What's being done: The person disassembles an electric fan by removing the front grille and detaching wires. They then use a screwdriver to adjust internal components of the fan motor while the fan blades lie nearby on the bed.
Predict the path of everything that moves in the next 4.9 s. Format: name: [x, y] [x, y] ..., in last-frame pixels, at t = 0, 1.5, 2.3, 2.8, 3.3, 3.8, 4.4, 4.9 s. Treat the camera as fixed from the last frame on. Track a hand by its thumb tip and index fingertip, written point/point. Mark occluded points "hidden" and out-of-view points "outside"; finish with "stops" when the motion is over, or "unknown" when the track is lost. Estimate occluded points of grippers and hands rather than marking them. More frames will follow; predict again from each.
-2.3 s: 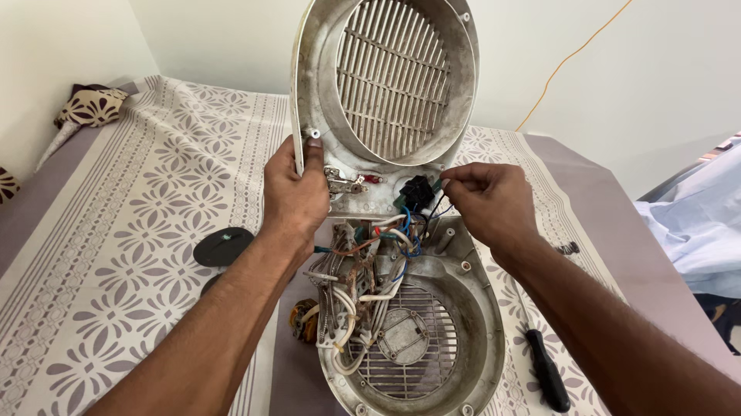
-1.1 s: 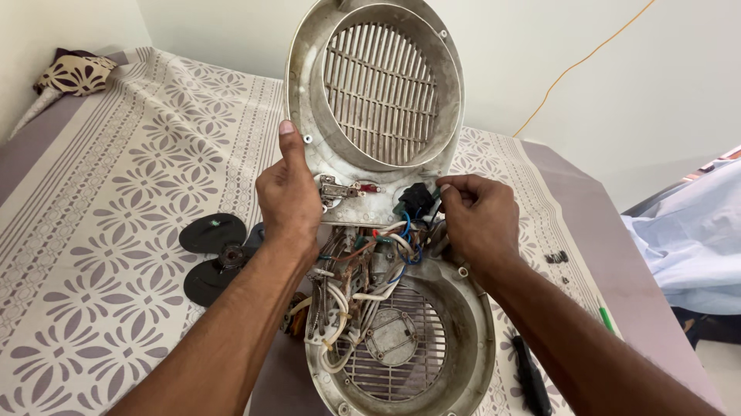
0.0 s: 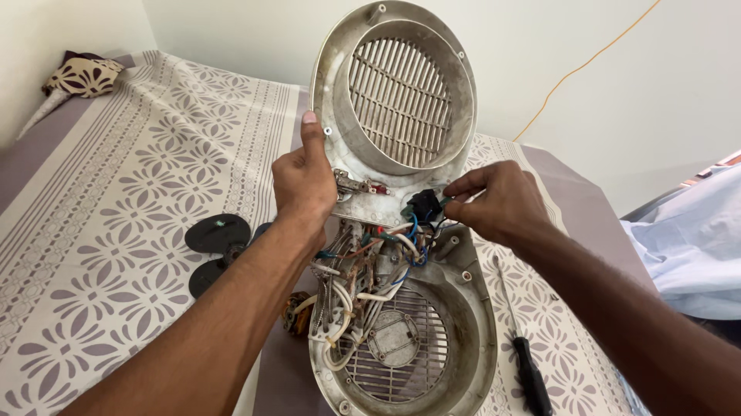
beige fan front cover with round grille: [391, 119] [388, 114] [381, 121] [371, 119] [372, 117] [371, 118] [385, 114] [393, 112]
colored wires with teal connectors: [415, 235] [415, 232] [403, 230] [382, 224] [411, 210] [419, 207] [422, 209] [427, 211]
left hand: [310, 116]/[318, 178] [308, 125]/[319, 187] [307, 121]/[318, 170] [298, 125]/[318, 168] [299, 127]/[308, 175] [294, 134]/[307, 182] [307, 130]/[313, 183] [313, 129]/[324, 180]
right hand: [454, 210]/[453, 193] [450, 202]/[456, 228] [462, 186]/[471, 190] [393, 221]/[393, 211] [433, 186]/[438, 163] [455, 186]/[454, 174] [446, 187]/[450, 175] [454, 184]/[456, 175]

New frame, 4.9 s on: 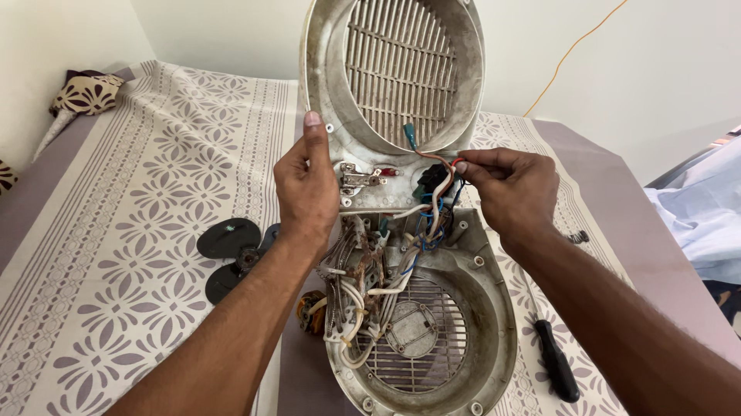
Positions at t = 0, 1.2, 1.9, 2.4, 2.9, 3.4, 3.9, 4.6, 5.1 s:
beige fan front cover with round grille: [394, 98] [384, 99] [379, 101] [378, 108] [380, 104] [372, 108] [370, 101] [380, 99] [381, 94]
colored wires with teal connectors: [438, 196] [425, 196] [414, 209] [422, 212] [412, 226] [427, 215] [421, 214] [410, 221] [410, 221]
left hand: [314, 123]/[330, 174] [307, 119]/[323, 175] [314, 121]/[345, 167] [303, 130]/[327, 175] [313, 126]/[352, 167] [308, 133]/[343, 175] [308, 129]/[346, 156] [309, 127]/[343, 177] [313, 125]/[331, 142]
right hand: [463, 167]/[465, 157] [438, 161]/[440, 148] [408, 164]/[397, 176] [428, 170]/[420, 173] [405, 181]/[403, 187] [431, 164]/[423, 169] [426, 163]/[417, 156] [403, 185]/[396, 179] [397, 181]/[397, 183]

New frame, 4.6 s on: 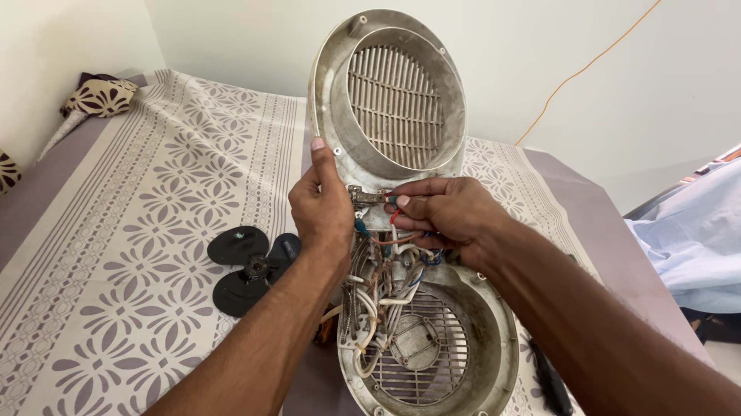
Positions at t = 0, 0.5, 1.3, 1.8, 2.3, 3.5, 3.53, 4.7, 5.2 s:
beige fan front cover with round grille: [388, 121] [388, 117] [370, 126] [388, 124] [398, 124] [390, 127] [391, 126] [404, 131] [399, 133]
colored wires with teal connectors: [408, 239] [408, 238] [398, 234] [416, 237] [405, 244] [423, 236] stops
left hand: [319, 144]/[348, 193] [323, 142]/[336, 159] [309, 138]/[339, 181] [313, 140]/[329, 190] [323, 137]/[334, 190] [308, 139]/[321, 190] [309, 139]/[319, 190] [318, 131]/[327, 181] [313, 144]/[336, 160]
right hand: [404, 203]/[397, 198] [398, 199]/[398, 201] [373, 224]/[379, 220] [427, 186]/[424, 177] [405, 202]/[401, 190] [477, 198]/[464, 196] [478, 198]/[465, 196] [479, 192]/[459, 186] [468, 190]/[470, 186]

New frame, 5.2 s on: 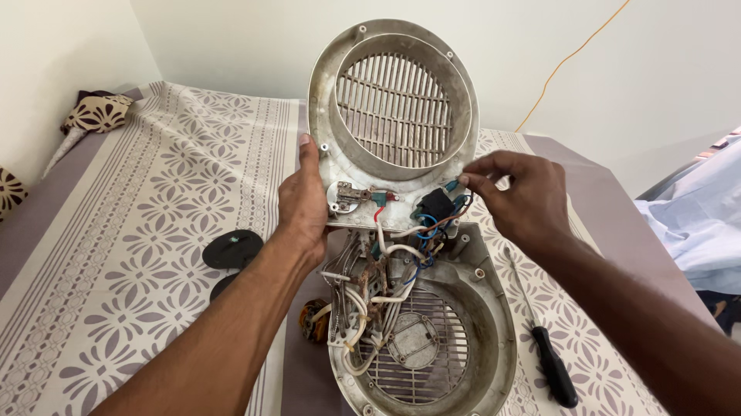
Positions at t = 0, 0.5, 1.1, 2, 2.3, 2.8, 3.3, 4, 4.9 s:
beige fan front cover with round grille: [393, 127] [390, 131] [394, 127] [405, 114] [413, 110] [428, 107] [414, 124] [417, 139] [426, 171]
colored wires with teal connectors: [425, 229] [427, 236] [428, 236] [435, 230] [441, 232] [450, 231] [452, 236] [436, 236] [427, 263]
left hand: [306, 144]/[332, 158] [303, 151]/[346, 169] [308, 156]/[331, 166] [334, 138]/[365, 166] [350, 136]/[368, 155] [365, 129]/[381, 154] [345, 145]/[373, 168] [335, 137]/[355, 158] [341, 152]/[366, 182]
right hand: [466, 180]/[468, 175] [462, 189]/[464, 197] [464, 193]/[467, 197] [463, 185]/[478, 199] [458, 179]/[472, 192] [467, 185]/[487, 204] [478, 187]/[484, 203] [486, 203]/[485, 198] [476, 233]/[470, 230]

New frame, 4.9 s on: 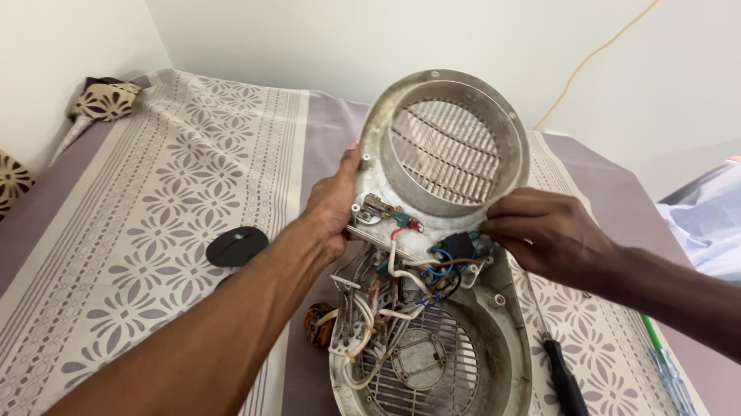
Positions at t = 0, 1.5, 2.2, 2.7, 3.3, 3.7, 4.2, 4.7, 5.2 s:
beige fan front cover with round grille: [439, 169] [390, 146] [387, 142] [394, 141] [404, 134] stops
colored wires with teal connectors: [437, 265] [429, 244] [431, 234] [417, 236] [419, 234] [435, 243] [439, 243] [434, 243] [429, 240]
left hand: [352, 147]/[376, 179] [324, 154]/[350, 175] [320, 151]/[342, 167] [326, 150]/[352, 170] [329, 148]/[352, 169] [331, 150]/[360, 168] [331, 150]/[353, 170] [330, 150]/[365, 177] [333, 148]/[347, 199]
right hand: [488, 236]/[483, 232] [405, 234]/[411, 230] [402, 248]/[412, 196] [399, 231]/[413, 209] [396, 238]/[421, 227] [422, 219]/[432, 218] [449, 182]/[434, 186] [437, 189]/[438, 183] [421, 196]/[426, 195]

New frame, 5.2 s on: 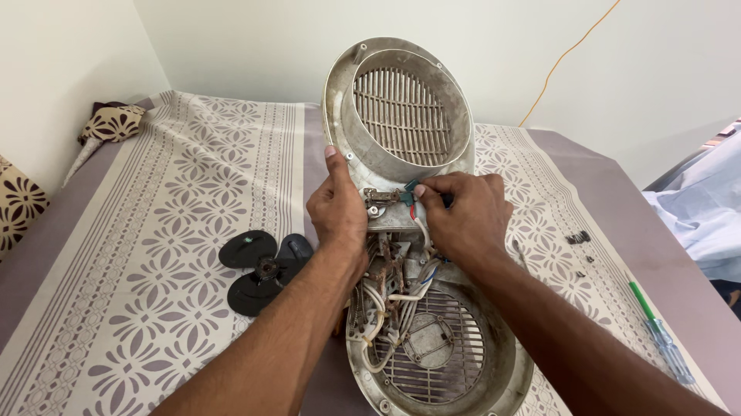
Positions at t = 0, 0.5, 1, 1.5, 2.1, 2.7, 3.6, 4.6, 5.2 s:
beige fan front cover with round grille: [398, 134] [401, 133] [401, 135] [396, 136] [398, 137] [398, 141] [399, 142] [405, 151] [394, 157]
left hand: [329, 153]/[346, 201] [335, 151]/[371, 185] [336, 153]/[373, 183] [331, 154]/[369, 175] [326, 154]/[354, 171] [314, 154]/[353, 172] [317, 157]/[354, 172] [336, 157]/[360, 172] [329, 160]/[356, 178]
right hand: [416, 194]/[421, 193] [414, 192]/[421, 193] [414, 194]/[415, 195] [415, 203]/[403, 193] [494, 176]/[489, 158] [477, 184]/[460, 193] [469, 192]/[457, 187] [470, 189]/[459, 200] [458, 183]/[434, 193]

